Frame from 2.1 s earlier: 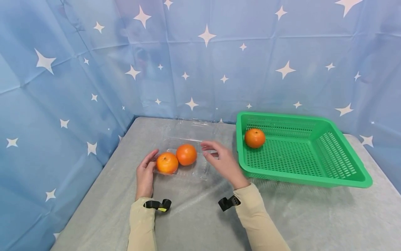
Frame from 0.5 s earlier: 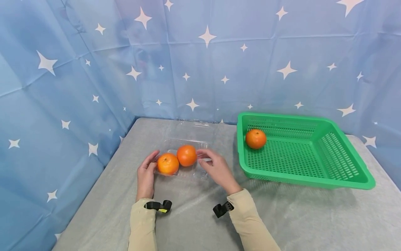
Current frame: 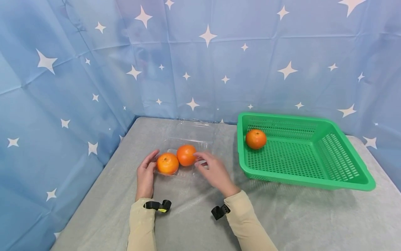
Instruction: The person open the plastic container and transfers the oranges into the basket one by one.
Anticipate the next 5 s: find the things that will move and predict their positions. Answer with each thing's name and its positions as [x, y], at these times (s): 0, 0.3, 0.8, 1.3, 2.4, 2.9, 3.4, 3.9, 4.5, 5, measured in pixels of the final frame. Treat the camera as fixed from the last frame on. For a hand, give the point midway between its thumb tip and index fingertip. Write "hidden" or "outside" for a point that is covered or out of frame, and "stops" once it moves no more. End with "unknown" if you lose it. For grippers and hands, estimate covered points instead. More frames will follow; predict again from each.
right hand: [199, 160] [197, 161] [194, 162] [194, 161] [192, 155] [190, 154] [188, 153] stops

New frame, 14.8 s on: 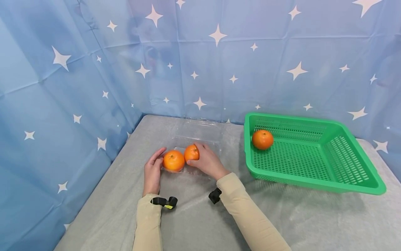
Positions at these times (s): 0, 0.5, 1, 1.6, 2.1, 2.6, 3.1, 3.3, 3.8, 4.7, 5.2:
orange: [193, 155] [193, 153] [192, 151] [197, 150] [202, 151] [206, 150] [212, 149] [215, 148] [222, 147] [243, 149] [250, 142]
right hand: [195, 152] [195, 151] [194, 148] [199, 149] [205, 149] [210, 149] [215, 147] [218, 145] [225, 146] [246, 148] [254, 140]

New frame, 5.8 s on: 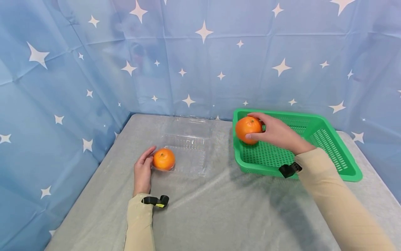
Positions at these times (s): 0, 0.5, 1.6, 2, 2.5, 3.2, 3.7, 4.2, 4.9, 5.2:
orange: [249, 130] [257, 123] [270, 123] [275, 124] [277, 126] [275, 130] [275, 132] [273, 133] [276, 135] [276, 135]
right hand: [252, 126] [260, 119] [274, 120] [278, 120] [277, 123] [276, 128] [276, 129] [277, 129] [280, 125] [280, 120]

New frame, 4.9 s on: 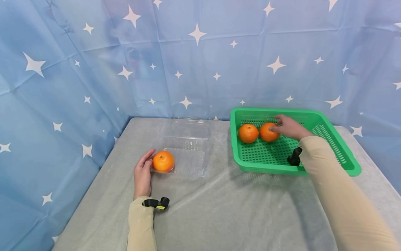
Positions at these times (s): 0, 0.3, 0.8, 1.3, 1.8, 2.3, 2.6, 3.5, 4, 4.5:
right hand: [277, 123] [276, 118] [267, 112] [256, 110] [247, 110] [236, 114] [229, 119] [223, 125] [213, 129] [209, 130]

